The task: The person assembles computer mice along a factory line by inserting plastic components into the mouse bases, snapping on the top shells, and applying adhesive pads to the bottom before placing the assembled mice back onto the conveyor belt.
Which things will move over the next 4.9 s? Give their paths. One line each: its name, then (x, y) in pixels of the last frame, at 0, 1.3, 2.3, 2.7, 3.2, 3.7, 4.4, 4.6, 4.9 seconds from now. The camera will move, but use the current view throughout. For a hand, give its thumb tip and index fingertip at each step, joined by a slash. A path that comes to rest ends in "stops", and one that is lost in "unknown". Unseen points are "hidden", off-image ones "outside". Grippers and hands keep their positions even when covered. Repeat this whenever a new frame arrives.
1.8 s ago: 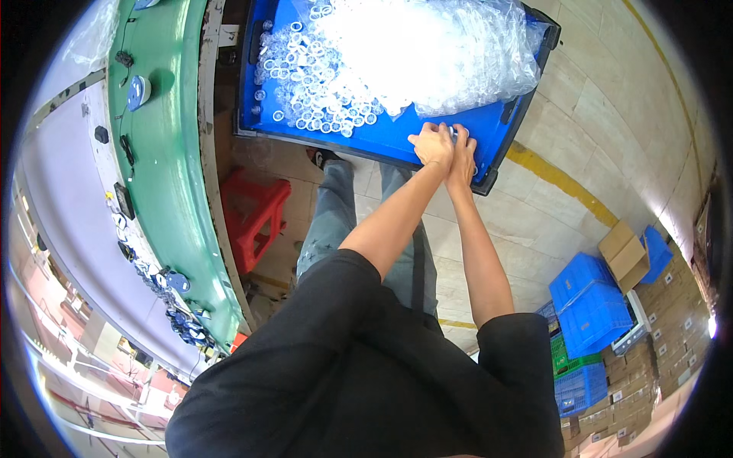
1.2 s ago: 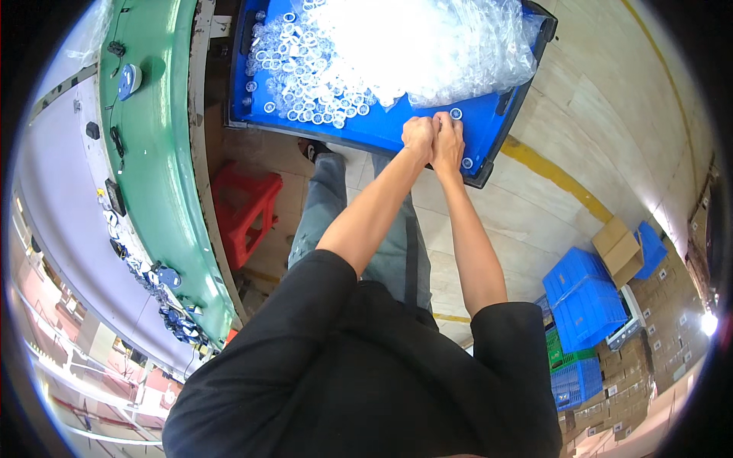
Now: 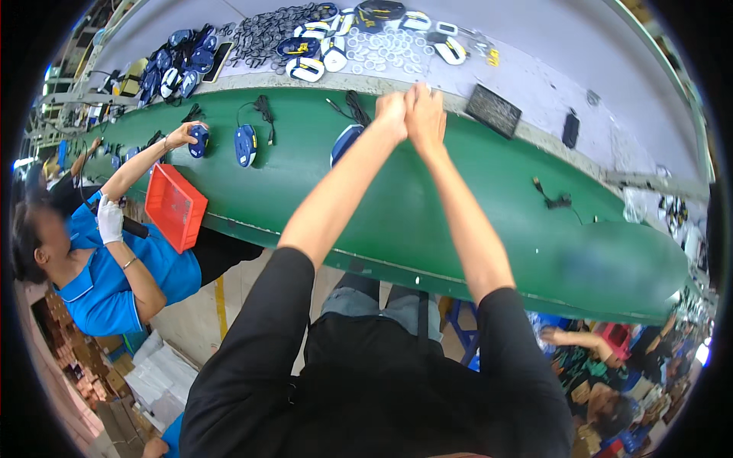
blue wired mouse base: (347, 144) (331, 167) (344, 231) (361, 214) (360, 213) (371, 194) (385, 207) (384, 210) (382, 205)
white and blue mouse top shell: hidden hidden hidden hidden (366, 208) (402, 193) (447, 205) stops
left hand: (406, 93)/(414, 92) (336, 155)/(341, 146) (345, 193)/(365, 206) (342, 178)/(370, 174) (347, 169)/(383, 174) (374, 157)/(387, 165) (398, 172)/(402, 180) (394, 176)/(396, 184) (380, 171)/(388, 170)
right hand: (410, 91)/(414, 89) (410, 70)/(414, 81) (354, 189)/(360, 182) (355, 216)/(383, 191) (355, 220)/(389, 191) (387, 198)/(425, 190) (397, 188)/(409, 188) (392, 189)/(404, 201) (382, 179)/(396, 189)

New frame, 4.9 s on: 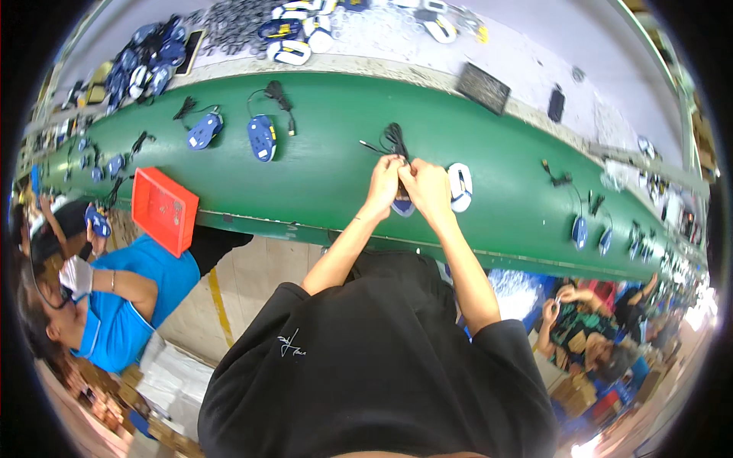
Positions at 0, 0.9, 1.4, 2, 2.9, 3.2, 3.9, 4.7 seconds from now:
blue wired mouse base: (402, 190) (363, 163) (389, 174) (390, 186) (379, 184) (367, 179) (373, 179) (362, 164)
white and blue mouse top shell: (459, 187) (459, 187) (459, 187) (459, 187) (459, 187) (457, 184) (380, 176) hidden
clear plastic scroll wheel: hidden (358, 76) (411, 161) (404, 164) (372, 154) (363, 151) hidden hidden
left hand: (396, 158)/(401, 157) (350, 133)/(367, 132) (377, 139)/(394, 133) (383, 151)/(396, 143) (382, 150)/(380, 147) (370, 150)/(370, 144) (340, 144)/(386, 143) (353, 138)/(364, 135)
right hand: (403, 167)/(413, 175) (358, 76)/(357, 68) (410, 162)/(418, 148) (414, 168)/(415, 151) (393, 172)/(396, 160) (443, 177)/(464, 161) (364, 201)/(388, 153) (408, 104)/(413, 100)

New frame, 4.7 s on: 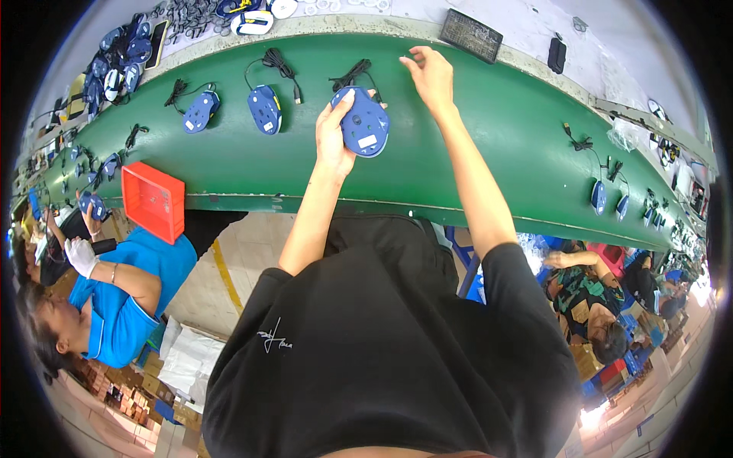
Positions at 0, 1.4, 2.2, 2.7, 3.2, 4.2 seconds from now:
blue wired mouse base: (363, 123) (351, 115) (395, 59) (394, 51) (391, 54) (374, 44)
black rectangular tray: (471, 35) (425, 24) (416, 24) stops
left hand: (350, 95)/(363, 92) (329, 81)/(363, 83) (385, 23)/(403, 40) (377, 21)/(398, 33) (379, 21)/(399, 34) (358, 14)/(382, 27)
right hand: (408, 57)/(413, 53) (399, 48)/(405, 22) (405, 42)/(400, 33) (397, 26)/(397, 22) (393, 29)/(393, 24) (391, 27)/(388, 18)

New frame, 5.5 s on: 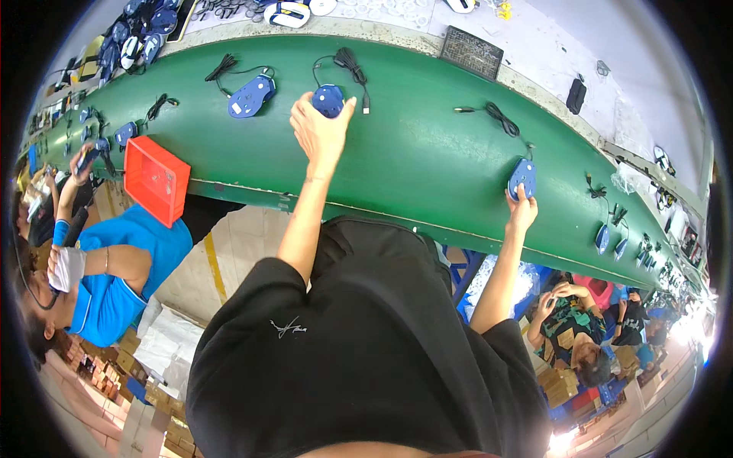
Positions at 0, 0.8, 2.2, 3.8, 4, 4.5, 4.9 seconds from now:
blue wired mouse base: (328, 105) (383, 153) (339, 150) (362, 151) (371, 157) (352, 143) (357, 146)
white and blue mouse top shell: hidden (395, 137) (450, 162) (450, 162) (450, 162) (448, 155) (411, 132)
clear plastic scroll wheel: hidden hidden hidden (373, 122) (377, 126) (352, 115) (365, 119)
left hand: (354, 102)/(308, 94) (375, 115)/(397, 123) (327, 125)/(328, 120) (357, 110)/(373, 108) (359, 114)/(374, 111) (363, 119)/(363, 102) (340, 104)/(370, 107)
right hand: (522, 183)/(521, 185) (382, 154)/(407, 134) (381, 119)/(383, 118) (386, 131)/(391, 118) (382, 134)/(386, 121) (422, 161)/(437, 146) (394, 154)/(419, 128)

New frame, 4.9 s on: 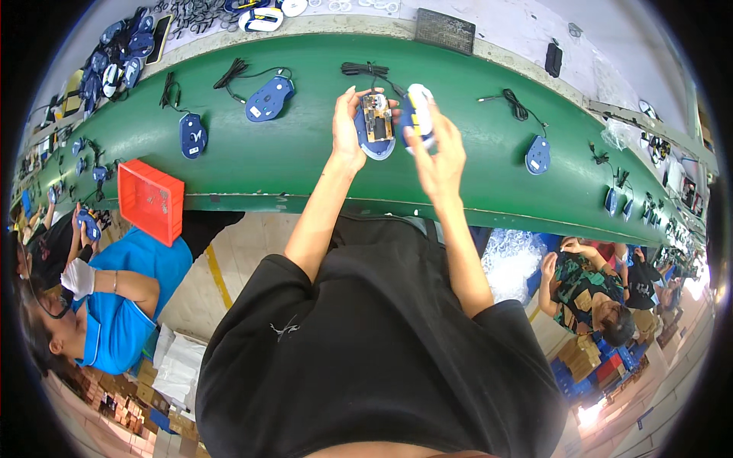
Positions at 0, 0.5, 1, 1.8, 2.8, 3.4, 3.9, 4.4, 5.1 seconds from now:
blue wired mouse base: (376, 125) (403, 121) (348, 82) (263, 92) (287, 107) (375, 113) (381, 97) (377, 100) (503, 144)
left hand: (351, 89)/(380, 91) (404, 111)/(398, 83) (349, 57)/(366, 62) (253, 73)/(274, 66) (282, 86)/(303, 83) (353, 82)/(385, 88) (375, 77)/(379, 73) (375, 80)/(375, 78) (352, 98)/(330, 72)
right hand: (409, 133)/(430, 106) (399, 134)/(410, 107) (397, 126)/(401, 123) (364, 112)/(365, 108) (360, 100)/(365, 97) (447, 34)/(453, 28) (393, 135)/(397, 127) (448, 33)/(451, 29) (506, 149)/(506, 145)

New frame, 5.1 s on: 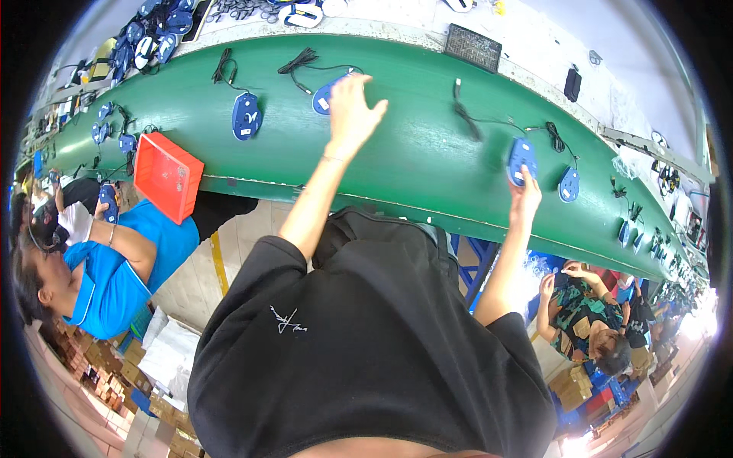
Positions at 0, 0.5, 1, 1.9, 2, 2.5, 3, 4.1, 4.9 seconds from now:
blue wired mouse base: (522, 161) (534, 180) stops
blue wired mouse base: (333, 95) (380, 134) (375, 145) (365, 161) (365, 163) (353, 155) (368, 136) (364, 160) (365, 166)
white and blue mouse top shell: hidden (388, 126) (437, 141) (440, 145) stops
clear plastic scroll wheel: hidden hidden hidden hidden hidden hidden (375, 120) (401, 164) (376, 148)
left hand: (386, 104)/(368, 77) (369, 111)/(392, 100) (369, 112)/(384, 114) (356, 133)/(366, 139) (359, 136)/(369, 142) (347, 126)/(358, 130) (356, 105)/(371, 102) (361, 131)/(376, 130) (357, 136)/(376, 131)
right hand: (525, 167)/(524, 165) (390, 142)/(415, 114) (428, 144)/(448, 129) (351, 77)/(352, 75) (306, 41)/(306, 36) (364, 15)/(368, 6) (382, 113)/(389, 100) (404, 148)/(397, 154) (375, 146)/(383, 129)

